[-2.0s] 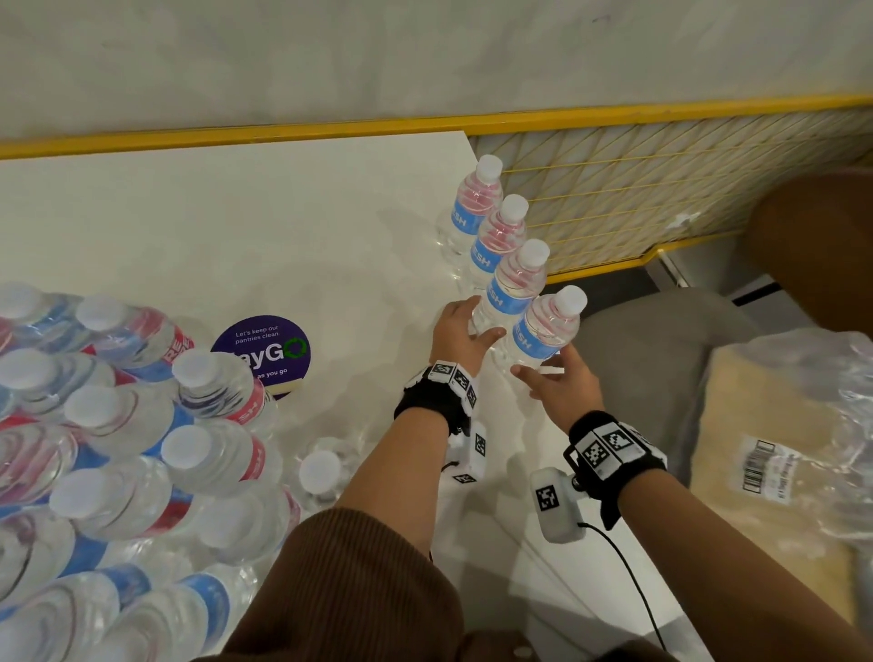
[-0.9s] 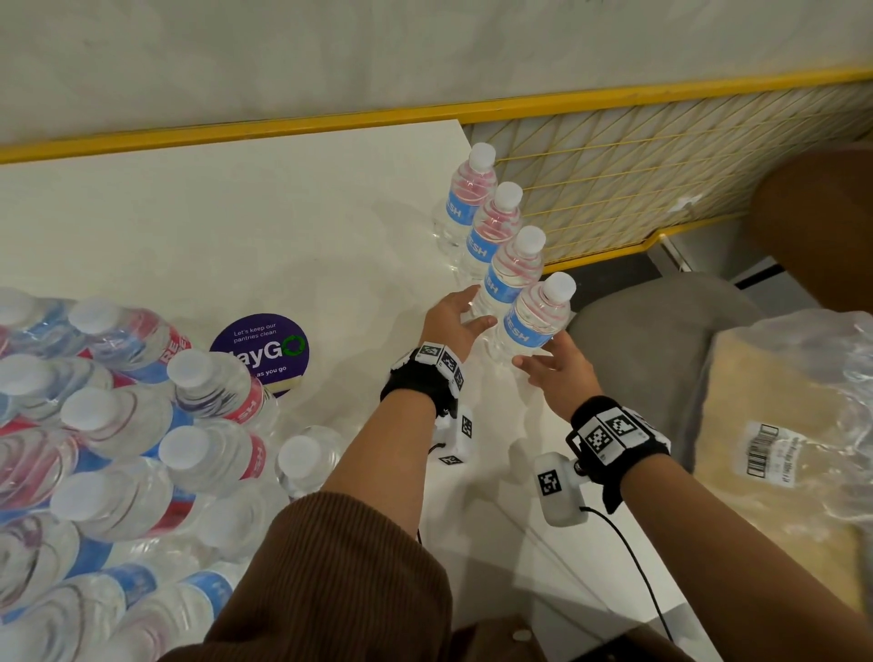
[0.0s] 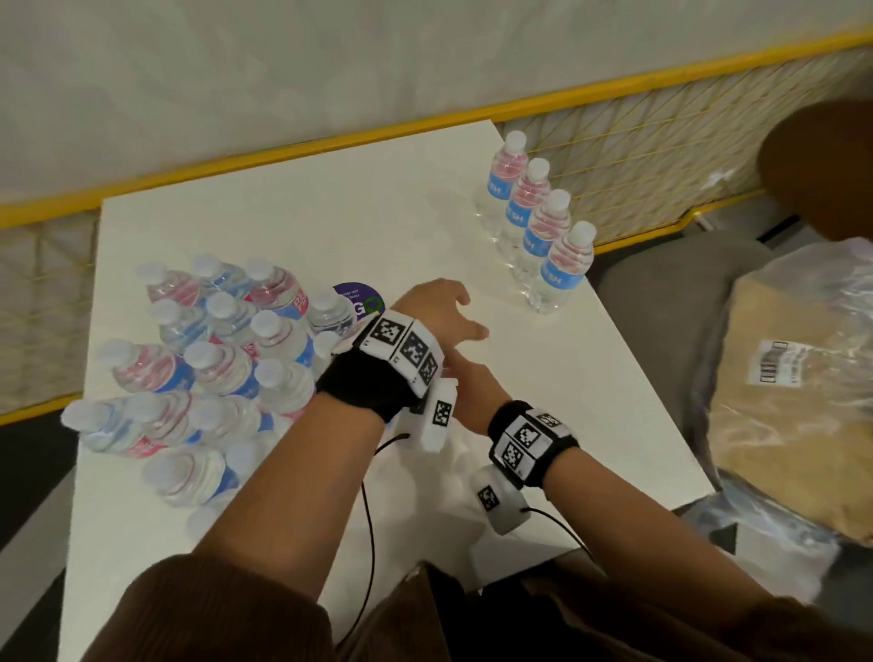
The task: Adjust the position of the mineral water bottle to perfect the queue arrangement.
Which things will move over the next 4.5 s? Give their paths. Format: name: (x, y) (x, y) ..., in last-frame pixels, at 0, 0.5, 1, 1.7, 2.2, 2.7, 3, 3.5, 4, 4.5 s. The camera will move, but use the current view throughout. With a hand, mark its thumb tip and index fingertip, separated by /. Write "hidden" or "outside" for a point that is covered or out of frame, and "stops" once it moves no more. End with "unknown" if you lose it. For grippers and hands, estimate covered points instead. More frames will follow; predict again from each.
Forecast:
clear water bottle: hidden hidden (453, 373) (567, 315) (576, 311) (582, 306) stops
clear water bottle: hidden hidden (470, 425) (605, 348) stops
left hand: (486, 326)/(467, 298) (469, 364)/(455, 350) (489, 352)/(482, 329) (556, 354)/(541, 309) (577, 346)/(551, 312) (568, 342)/(549, 314) (570, 341)/(547, 315) (568, 339)/(548, 317) (558, 348)/(541, 322) (339, 292)/(330, 269)
right hand: (428, 391)/(428, 350) (386, 443)/(389, 446) (454, 455)/(454, 393) (586, 375)/(616, 334) (590, 366)/(624, 336) (584, 366)/(619, 343) (587, 363)/(623, 342) (587, 363)/(624, 339) (571, 399)/(597, 387) (369, 414)/(380, 358)

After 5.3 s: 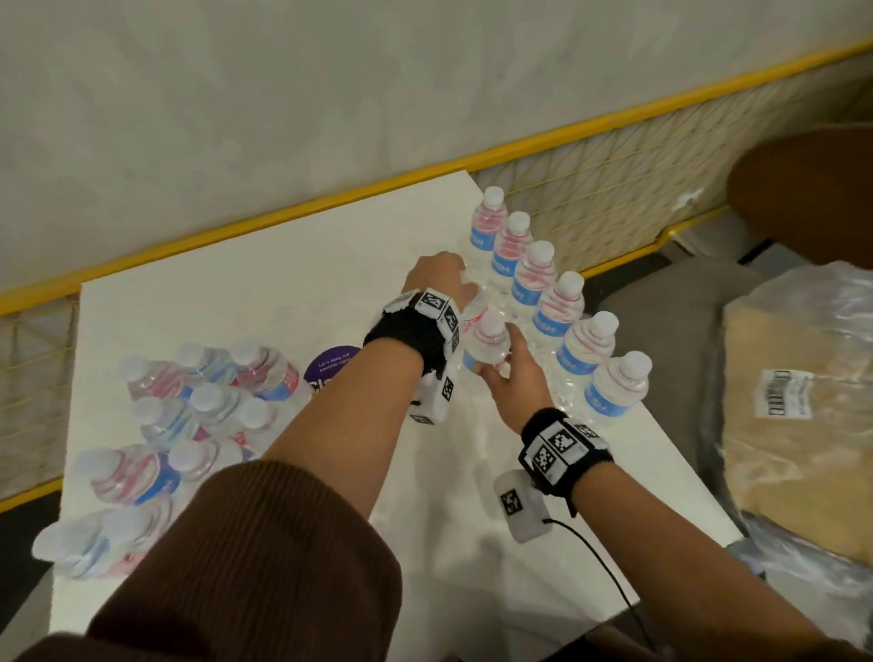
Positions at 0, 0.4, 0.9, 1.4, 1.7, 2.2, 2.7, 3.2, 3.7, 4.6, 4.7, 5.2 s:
clear water bottle: (468, 303) (484, 287) (468, 279) (443, 265) (442, 254) (445, 243) (446, 240) stops
clear water bottle: (484, 344) (484, 328) (483, 324) (474, 300) (473, 281) (470, 273) (468, 270) stops
left hand: (474, 287)/(460, 279) (492, 288)/(480, 266) (481, 280)/(462, 256) (451, 303)/(436, 276) (454, 287)/(438, 273) (456, 279)/(434, 262) (455, 275)/(430, 253) (453, 272)/(439, 253) (456, 272)/(441, 253) (444, 287)/(416, 273) (442, 284)/(423, 272) (384, 373)/(396, 344)
right hand: (478, 361)/(497, 321) (485, 344)/(505, 303) (476, 358)/(504, 324) (464, 335)/(495, 311) (472, 318)/(492, 297) (459, 310)/(489, 299) (458, 306)/(490, 298) (464, 304)/(489, 294) (464, 302)/(493, 289) (462, 322)/(485, 312) (461, 341)/(478, 325) (395, 517)/(374, 493)

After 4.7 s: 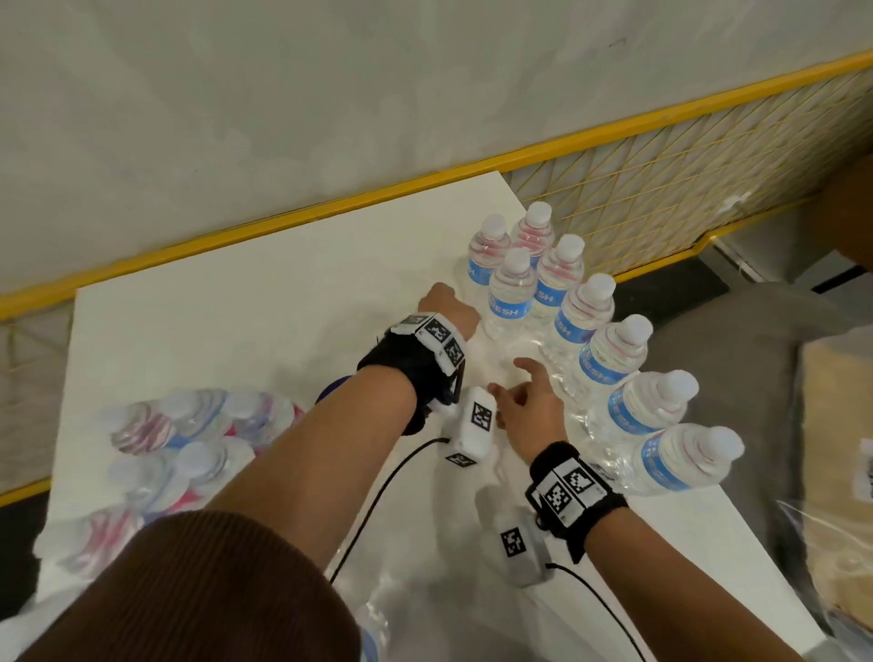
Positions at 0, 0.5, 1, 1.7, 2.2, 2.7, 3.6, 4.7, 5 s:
clear water bottle: hidden hidden outside (466, 575) (498, 429) (485, 424) (489, 391) (515, 355) (518, 346)
clear water bottle: hidden hidden outside (534, 556) (548, 463) (548, 446) (541, 418) (545, 401) (552, 386)
left hand: (474, 316)/(451, 298) (413, 481)/(427, 432) outside/(304, 621) (500, 509)/(477, 490) (499, 457)/(480, 385) (494, 453)/(467, 404) (492, 425)/(467, 379) (507, 387)/(493, 359) (510, 379)/(491, 352)
right hand: (493, 384)/(513, 363) (414, 618)/(390, 588) outside/(344, 617) (516, 548)/(561, 493) (520, 469)/(569, 423) (538, 462)/(574, 425) (537, 443)/(579, 401) (515, 426)/(557, 402) (524, 410)/(569, 390)

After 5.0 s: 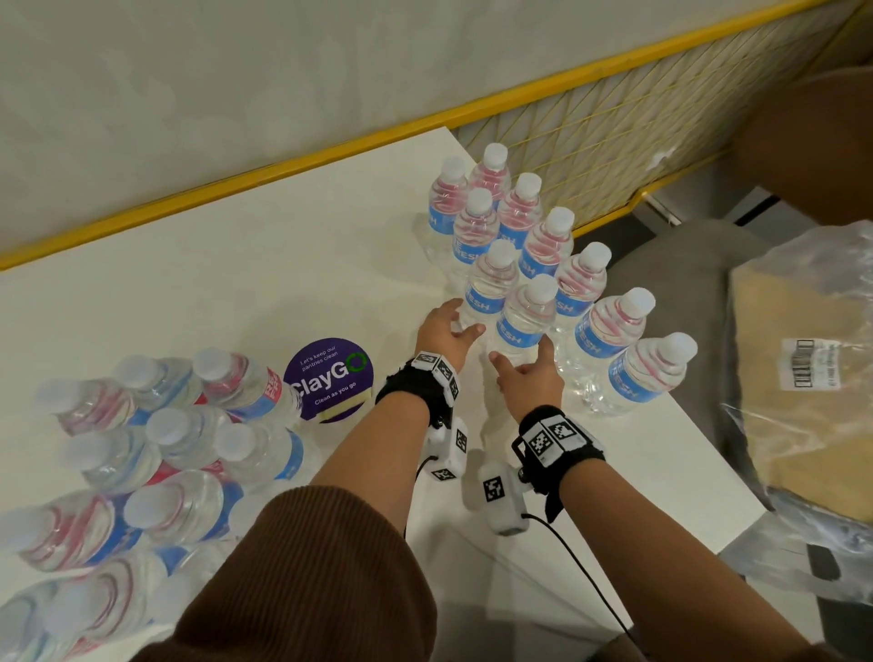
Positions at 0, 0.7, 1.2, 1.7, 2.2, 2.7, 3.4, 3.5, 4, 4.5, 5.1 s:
clear water bottle: hidden hidden hidden hidden hidden outside outside outside (528, 456) (545, 384) (545, 364)
clear water bottle: hidden hidden hidden hidden outside outside (337, 661) (384, 634) (575, 466) (589, 423) (585, 401)
left hand: (482, 324)/(460, 302) (480, 316)/(458, 302) (485, 311)/(463, 297) (484, 310)/(461, 301) (500, 388)/(482, 381) outside/(223, 617) outside/(281, 626) outside/(329, 613) (541, 451)/(548, 397) (534, 419)/(508, 385) (538, 404)/(517, 360)
right hand: (497, 351)/(537, 328) (505, 352)/(535, 335) (510, 347)/(540, 335) (510, 348)/(538, 336) (482, 503)/(484, 481) outside outside/(326, 630) outside/(373, 600) (556, 492)/(596, 431) (556, 447)/(592, 414) (552, 431)/(593, 406)

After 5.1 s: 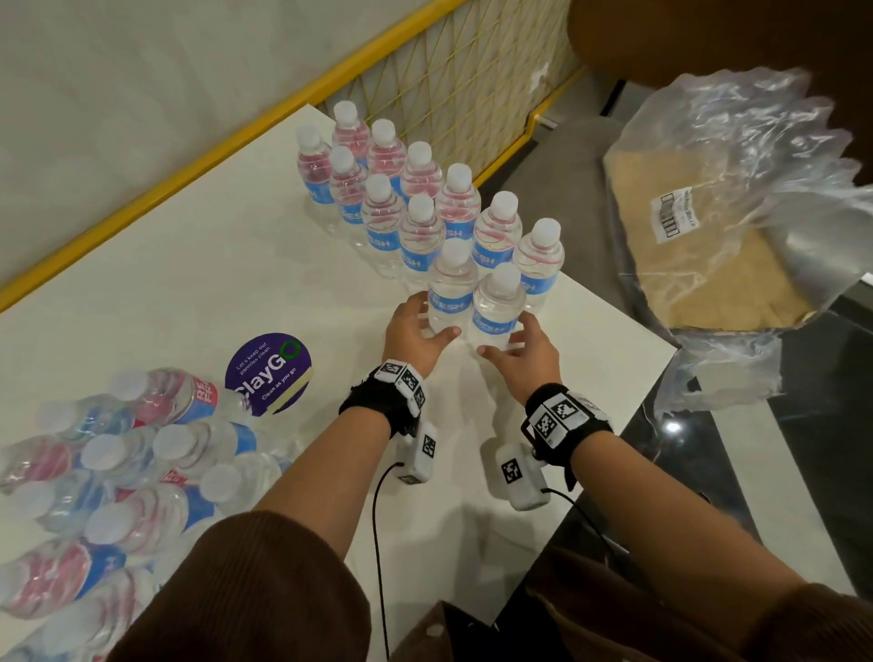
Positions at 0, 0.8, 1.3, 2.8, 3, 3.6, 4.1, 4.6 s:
clear water bottle: hidden (220, 550) (220, 550) (334, 308) (330, 298) (301, 249) (296, 240) (290, 229)
clear water bottle: (248, 480) (248, 480) (248, 480) (388, 313) (379, 292) (356, 272) (359, 272) (347, 257)
left hand: (460, 327)/(432, 295) (426, 396)/(412, 364) (224, 618)/(199, 579) (356, 332)/(292, 296) (354, 317)/(312, 301) (323, 273)/(284, 259) (319, 263)/(272, 246) (311, 263)/(279, 249)
right hand: (478, 345)/(510, 312) (467, 387)/(491, 366) (298, 521)/(300, 458) (376, 351)/(398, 303) (383, 328)/(401, 292) (347, 316)/(371, 272) (352, 317)/(366, 277) (338, 296)/(363, 260)

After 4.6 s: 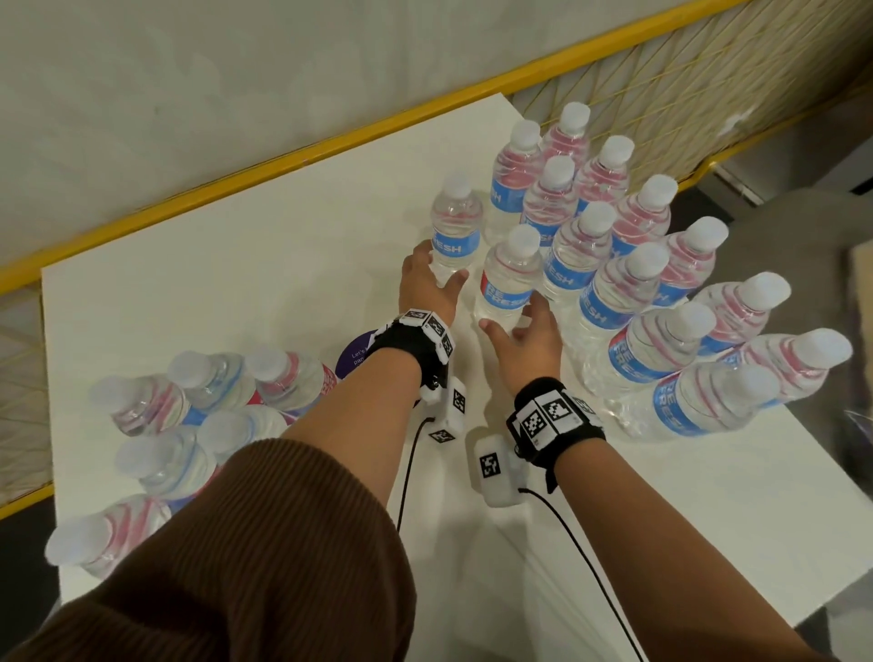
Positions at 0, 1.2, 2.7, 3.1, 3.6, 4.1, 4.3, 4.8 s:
clear water bottle: (456, 227) (460, 207) (464, 196) stops
clear water bottle: (509, 278) (496, 240) stops
clear water bottle: (323, 461) (323, 461) (323, 461) (323, 461) (323, 461) (323, 461) (323, 461) (372, 453)
left hand: (464, 270)/(435, 243) (435, 267)/(435, 225) (458, 260)/(439, 199) (460, 263)/(442, 198) (477, 275)/(474, 250) (395, 404)/(389, 368) (341, 466)/(353, 420) (285, 554)/(260, 515)
right hand: (485, 318)/(523, 286) (487, 282)/(518, 262) (465, 305)/(526, 250) (469, 311)/(525, 254) (468, 334)/(506, 285) (356, 555)/(357, 518) (302, 544)/(323, 492) (344, 487)/(393, 417)

